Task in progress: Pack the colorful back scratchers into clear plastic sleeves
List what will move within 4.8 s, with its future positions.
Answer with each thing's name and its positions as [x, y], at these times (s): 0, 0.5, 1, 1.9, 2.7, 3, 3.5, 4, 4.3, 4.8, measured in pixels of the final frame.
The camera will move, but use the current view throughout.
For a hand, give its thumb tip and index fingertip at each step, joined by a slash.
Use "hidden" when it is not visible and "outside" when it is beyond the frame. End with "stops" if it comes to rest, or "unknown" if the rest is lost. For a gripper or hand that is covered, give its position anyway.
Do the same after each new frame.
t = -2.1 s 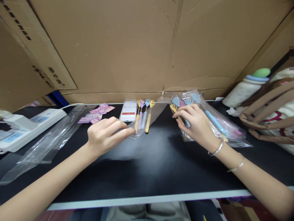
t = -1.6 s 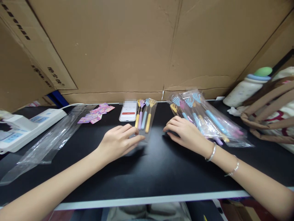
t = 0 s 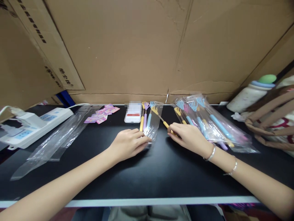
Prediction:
yellow back scratcher: [164, 122] [169, 125] [179, 120] [175, 105] [188, 110] [188, 111] [187, 110] [180, 115] [175, 121] [177, 129]
clear plastic sleeve: [153, 123] [155, 122] [156, 122] [160, 126] [161, 126] [158, 115] [151, 114] [151, 119] stops
left hand: [147, 142]/[150, 141] [148, 144]/[149, 143] [150, 146]/[151, 143] [147, 143]/[150, 143] [146, 140]/[148, 141] [141, 123]/[142, 124] [147, 126]/[144, 128] [152, 139]/[149, 136] [149, 137]/[151, 136] [148, 137]/[149, 136]
right hand: [170, 133]/[171, 134] [179, 134]/[175, 133] [185, 128]/[183, 122] [185, 116]/[178, 114] [182, 124]/[182, 119] [181, 124]/[181, 119] [180, 123]/[179, 119] [181, 120]/[176, 126] [176, 127]/[173, 128] [174, 134]/[179, 139]

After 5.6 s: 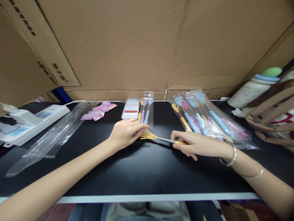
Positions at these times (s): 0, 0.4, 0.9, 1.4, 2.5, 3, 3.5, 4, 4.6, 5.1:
yellow back scratcher: [174, 142] [176, 144] [176, 145] [173, 147] [171, 143] [170, 141] [163, 142] [165, 140] [164, 141] [161, 140]
clear plastic sleeve: [148, 114] [148, 112] [148, 112] [148, 110] [149, 111] [150, 114] [152, 116] [160, 110] [154, 119] [152, 117]
left hand: [144, 129]/[148, 127] [143, 126]/[150, 122] [142, 125]/[150, 121] [140, 124]/[148, 118] [143, 128]/[152, 124] [149, 135]/[157, 129] [150, 137]/[159, 134] [151, 142]/[161, 141] [151, 142]/[159, 138] [150, 137]/[154, 138]
right hand: [172, 146]/[176, 147] [170, 146]/[177, 149] [169, 143]/[175, 148] [163, 142]/[171, 149] [163, 138]/[171, 146] [162, 138]/[165, 143] [161, 148]/[156, 140] [160, 142]/[159, 133] [161, 140]/[158, 130] [168, 174]/[154, 128]

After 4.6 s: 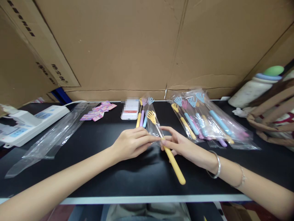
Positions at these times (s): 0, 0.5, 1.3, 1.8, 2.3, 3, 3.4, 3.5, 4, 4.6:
yellow back scratcher: [164, 142] [160, 140] [161, 138] [160, 137] [159, 137] [160, 133] [154, 140] [154, 140] [154, 143] [153, 143]
clear plastic sleeve: [153, 119] [151, 117] [156, 112] [157, 110] [156, 110] [153, 107] [148, 119] [148, 119] [150, 119] [152, 121]
left hand: [150, 142]/[159, 139] [149, 138]/[154, 138] [151, 140]/[154, 138] [150, 140]/[154, 138] [151, 140]/[155, 137] [151, 139]/[153, 137] [151, 140]/[153, 139] [151, 140]/[153, 140] [152, 144]/[153, 142] [152, 143]/[150, 143]
right hand: [160, 140]/[158, 130] [167, 175]/[154, 128] [167, 190]/[155, 135] [164, 186]/[154, 135] [164, 184]/[155, 132] [160, 173]/[152, 134] [158, 162]/[152, 137] [158, 162]/[152, 137] [159, 173]/[153, 140] [154, 180]/[149, 138]

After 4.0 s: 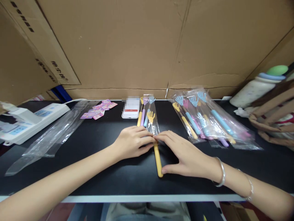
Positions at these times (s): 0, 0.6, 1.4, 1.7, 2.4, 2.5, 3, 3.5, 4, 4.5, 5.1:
yellow back scratcher: [155, 142] [154, 142] [156, 125] [157, 124] [157, 125] [157, 125] [157, 124] [157, 123] [157, 123] [161, 120] [174, 123]
clear plastic sleeve: [151, 118] [154, 120] [157, 123] [157, 124] [157, 125] [157, 125] [157, 126] [157, 126] [157, 126] [161, 121] [174, 116]
left hand: [154, 143]/[154, 141] [153, 143]/[151, 142] [157, 147]/[160, 147] [158, 150]/[162, 149] [157, 151]/[162, 149] [157, 150]/[158, 147] [153, 141]/[152, 144] [151, 141]/[151, 143] [153, 140]/[150, 140] [153, 129]/[154, 131] [175, 73]/[171, 75]
right hand: [160, 173]/[154, 140] [155, 179]/[151, 137] [161, 149]/[153, 138] [162, 146]/[154, 140] [163, 144]/[162, 146] [163, 145]/[163, 147] [166, 143]/[164, 148] [166, 141]/[164, 144] [163, 141]/[164, 143] [174, 131]/[172, 135] [192, 75]/[198, 77]

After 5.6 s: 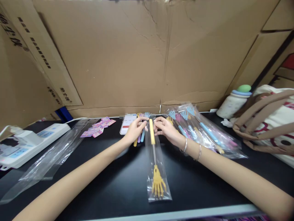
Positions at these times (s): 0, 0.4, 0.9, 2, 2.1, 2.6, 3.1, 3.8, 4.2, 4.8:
yellow back scratcher: [154, 149] [158, 153] [158, 156] [156, 160] [155, 160] [153, 160] [154, 162] stops
clear plastic sleeve: [155, 153] [159, 157] [159, 159] [157, 164] [156, 164] [154, 164] [154, 166] stops
left hand: [148, 121]/[148, 120] [149, 126]/[150, 124] [151, 128]/[150, 125] [149, 129]/[148, 131] [149, 129]/[147, 131] [146, 129]/[144, 131] [146, 131]/[143, 131] [146, 130]/[147, 131] [151, 132]/[148, 131] [150, 132]/[147, 131]
right hand: [153, 122]/[156, 122] [153, 125]/[153, 126] [153, 128]/[153, 126] [158, 130]/[159, 130] [158, 130]/[160, 131] [157, 129]/[158, 129] [155, 126]/[153, 129] [154, 132]/[153, 131] [154, 133]/[153, 132] [152, 132]/[152, 131]

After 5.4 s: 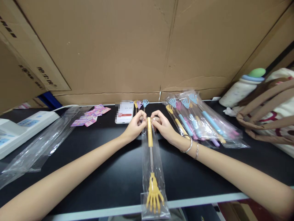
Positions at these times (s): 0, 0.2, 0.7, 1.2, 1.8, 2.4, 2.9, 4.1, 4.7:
yellow back scratcher: [151, 152] [151, 151] [151, 149] [151, 152] [151, 151] [150, 145] [149, 130] [153, 137] [151, 134]
clear plastic sleeve: [152, 156] [152, 155] [152, 154] [152, 155] [152, 155] [150, 150] [149, 133] [153, 137] [152, 133]
left hand: [149, 121]/[144, 120] [149, 120]/[144, 120] [149, 118]/[147, 119] [148, 118]/[148, 118] [148, 119]/[147, 118] [149, 114]/[147, 110] [155, 94]/[158, 97] [152, 166]/[148, 167] [150, 158]/[147, 159]
right hand: [150, 120]/[153, 119] [150, 119]/[152, 119] [151, 119]/[152, 117] [152, 120]/[151, 118] [151, 120]/[151, 119] [151, 116]/[152, 112] [158, 96]/[154, 97] [162, 163]/[166, 170] [160, 156]/[159, 160]

